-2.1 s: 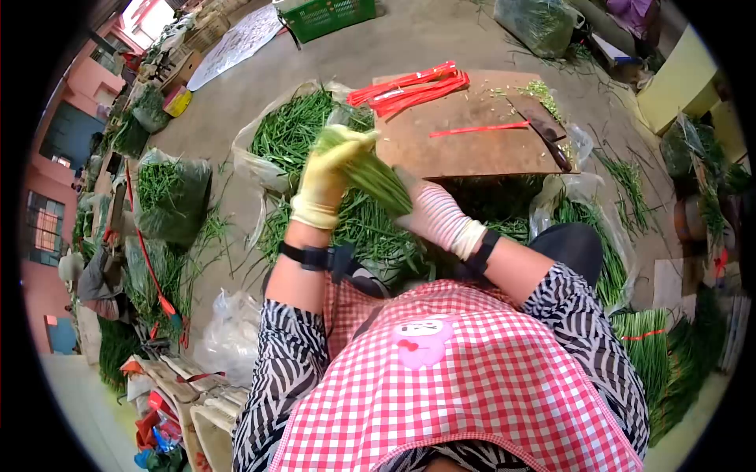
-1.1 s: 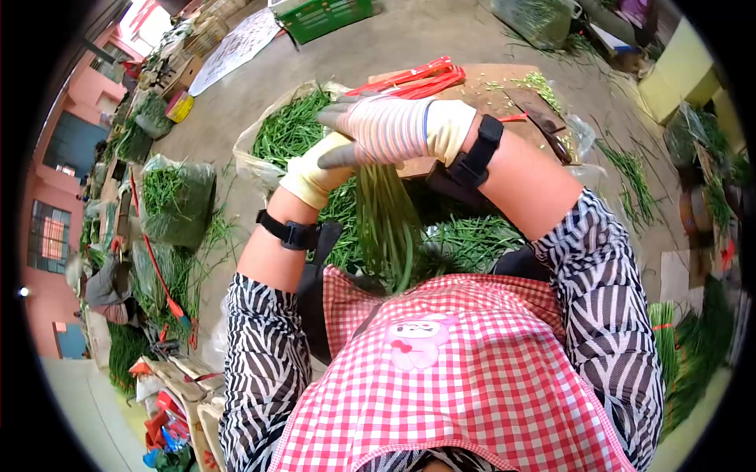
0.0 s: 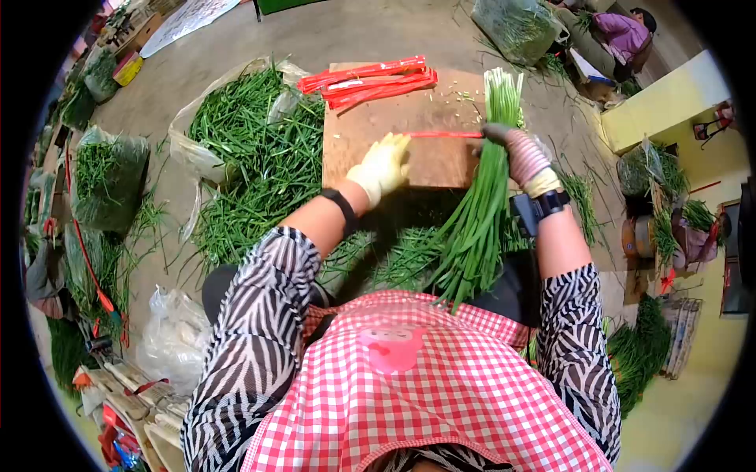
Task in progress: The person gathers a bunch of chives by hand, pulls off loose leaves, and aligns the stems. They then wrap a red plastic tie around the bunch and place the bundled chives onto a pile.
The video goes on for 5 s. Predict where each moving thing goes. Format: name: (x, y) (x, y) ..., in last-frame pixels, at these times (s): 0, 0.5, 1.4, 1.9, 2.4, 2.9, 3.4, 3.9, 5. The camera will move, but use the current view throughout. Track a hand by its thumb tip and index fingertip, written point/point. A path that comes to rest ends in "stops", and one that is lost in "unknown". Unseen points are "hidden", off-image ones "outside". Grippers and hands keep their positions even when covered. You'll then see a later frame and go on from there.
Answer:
bunch of green chives: (488, 189) (440, 176) stops
bunch of green chives: hidden hidden hidden hidden hidden (517, 275) (530, 270) (546, 261) (590, 213)
left hand: (407, 166)/(408, 137) (418, 162)/(417, 133) (376, 163)/(395, 144) (359, 176)/(378, 156) (359, 174)/(376, 154) (356, 175)/(376, 154) (512, 161)/(515, 152) (536, 269)/(570, 245) (605, 197)/(605, 188)
right hand: (487, 126)/(482, 130) (426, 129)/(444, 131) (578, 161)/(567, 158) (499, 305)/(505, 309) (485, 304)/(497, 309) (497, 302)/(503, 303) (524, 283)/(523, 287) (549, 248)/(535, 254) (517, 298)/(515, 296)

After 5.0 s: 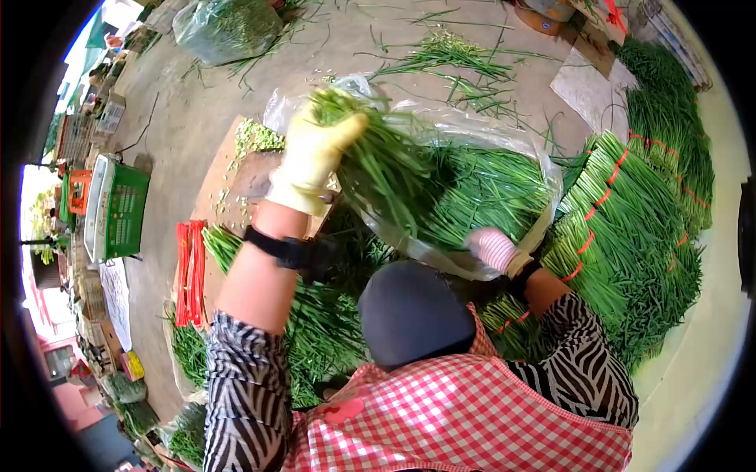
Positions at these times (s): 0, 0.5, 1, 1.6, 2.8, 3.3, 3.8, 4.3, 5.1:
bunch of green chives: (376, 163) (210, 400) (169, 444) (333, 398) (234, 428) (228, 410) (232, 414) (235, 417) (238, 409)
left hand: (365, 119)/(356, 105) (110, 364)/(72, 261) (147, 458)/(121, 426) (283, 380)/(318, 364) (233, 426)/(225, 406) (257, 428)/(262, 401) (267, 429)/(263, 414) (264, 435)/(262, 415) (271, 431)/(268, 412)
right hand: (474, 250)/(472, 248) (249, 404)/(166, 273) (152, 455)/(148, 436) (295, 418)/(300, 406) (258, 446)/(240, 438) (206, 414)/(204, 399) (193, 384)/(198, 371) (180, 389)/(176, 364) (174, 362)/(179, 349)

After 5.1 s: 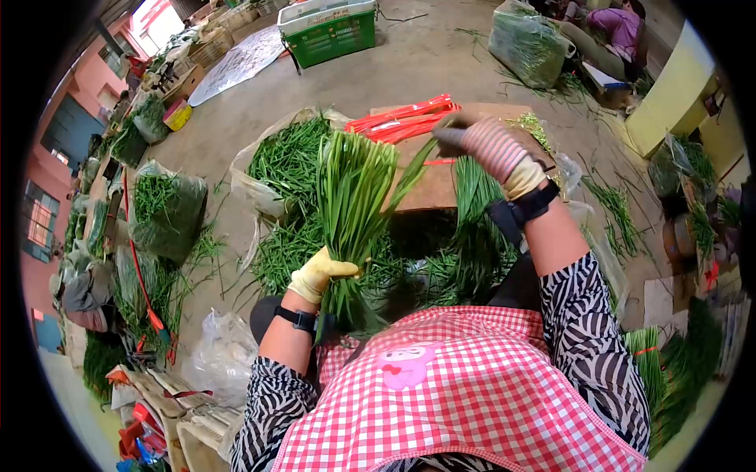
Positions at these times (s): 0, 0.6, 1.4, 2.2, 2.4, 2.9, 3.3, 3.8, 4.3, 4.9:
bunch of green chives: (352, 222) (351, 217) (362, 226) (374, 227) (371, 220) (365, 219) (381, 230) (387, 232) (372, 228) (355, 218)
left hand: (357, 269)/(365, 255) (350, 274)/(367, 246) (363, 279)/(380, 254) (375, 284)/(391, 254) (370, 278)/(387, 252) (371, 270)/(381, 241) (378, 284)/(393, 261) (379, 286)/(394, 260) (367, 281)/(380, 254) (363, 264)/(371, 241)
right hand: (441, 131)/(440, 134) (392, 175)/(388, 172) (394, 179)/(393, 151) (388, 169)/(383, 152) (419, 132)/(415, 122) (424, 175)/(419, 130) (394, 184)/(374, 146) (398, 182)/(379, 154) (484, 106)/(468, 97) (403, 179)/(396, 148)

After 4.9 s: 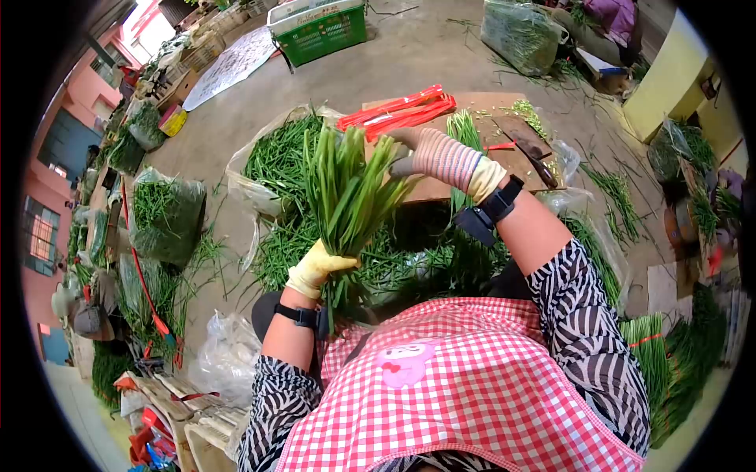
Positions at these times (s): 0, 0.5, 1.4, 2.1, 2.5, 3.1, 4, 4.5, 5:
bunch of green chives: (347, 215) (349, 217) (349, 209) (352, 219) (349, 222) (355, 226) (402, 168) (370, 206) (358, 214)
left hand: (357, 260)/(365, 237) (360, 259)/(368, 235) (361, 255)/(365, 227) (362, 264)/(372, 240) (353, 271)/(366, 254) (350, 282)/(365, 263) (404, 224)/(368, 164) (376, 256)/(399, 230) (370, 256)/(379, 235)
right hand: (392, 173)/(385, 142) (403, 182)/(395, 171) (389, 183)/(394, 145) (373, 164)/(374, 157) (478, 64)/(464, 67) (431, 137)/(421, 138) (388, 158)/(379, 161) (377, 224)/(371, 212) (383, 175)/(368, 126)

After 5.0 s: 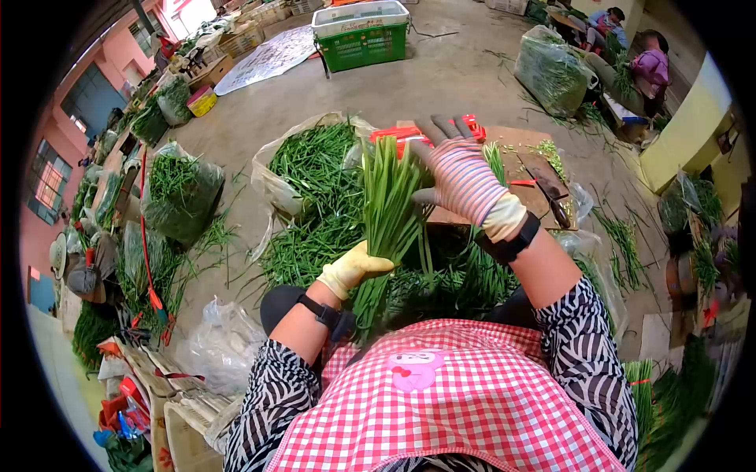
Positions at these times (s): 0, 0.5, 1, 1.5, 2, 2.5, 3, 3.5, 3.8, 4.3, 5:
bunch of green chives: (387, 224) (391, 229) (393, 229) (357, 212) (371, 218) (365, 214) (388, 225) (392, 227) (393, 225) (393, 222) (382, 219)
left hand: (394, 265)/(403, 247) (391, 271)/(402, 249) (382, 273)/(395, 262) (359, 255)/(369, 249) (369, 259)/(380, 249) (372, 256)/(381, 244) (383, 271)/(397, 250) (386, 274)/(401, 247) (386, 271)/(401, 243) (395, 259)/(402, 235) (392, 250)/(398, 229)
right hand: (420, 191)/(415, 143) (419, 196)/(419, 189) (461, 130)/(462, 123) (472, 215)/(471, 191) (434, 171)/(430, 170) (473, 159)/(463, 147) (429, 194)/(426, 170) (438, 193)/(438, 185) (466, 162)/(465, 165) (407, 190)/(405, 176) (424, 284)/(414, 277)

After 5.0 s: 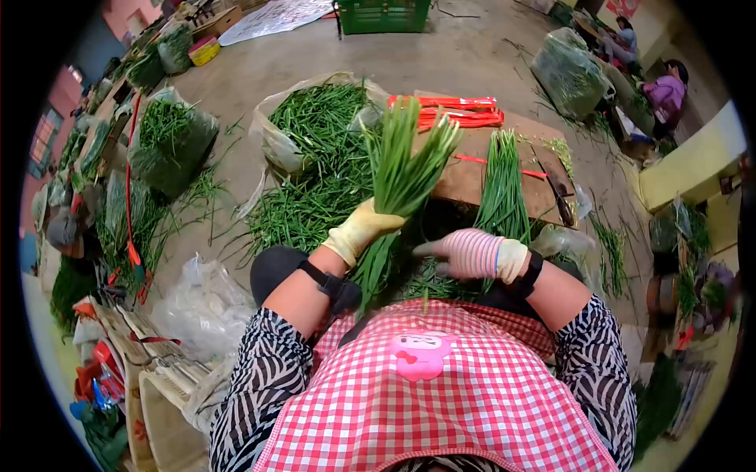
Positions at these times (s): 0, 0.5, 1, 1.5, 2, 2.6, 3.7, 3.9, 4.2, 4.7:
bunch of green chives: (398, 186) (406, 175) (387, 172) (387, 173) (420, 186) (465, 181) (454, 198) (467, 197) (478, 186) (429, 180)
left hand: (406, 220)/(413, 199) (410, 218)/(420, 204) (390, 219)/(402, 212) (397, 216)/(406, 208) (427, 227)/(434, 212) (462, 229)/(444, 207) (384, 104)/(384, 105) (238, 62)/(249, 55) (288, 146)/(287, 133) (415, 138)/(430, 131)
right hand: (437, 261)/(425, 252) (463, 163)/(450, 157) (501, 150)/(475, 146) (516, 152)/(493, 149) (472, 141)/(444, 138) (454, 174)/(450, 168) (449, 217)/(441, 207) (463, 215)/(453, 204) (473, 199)/(462, 198) (443, 228)/(464, 169)

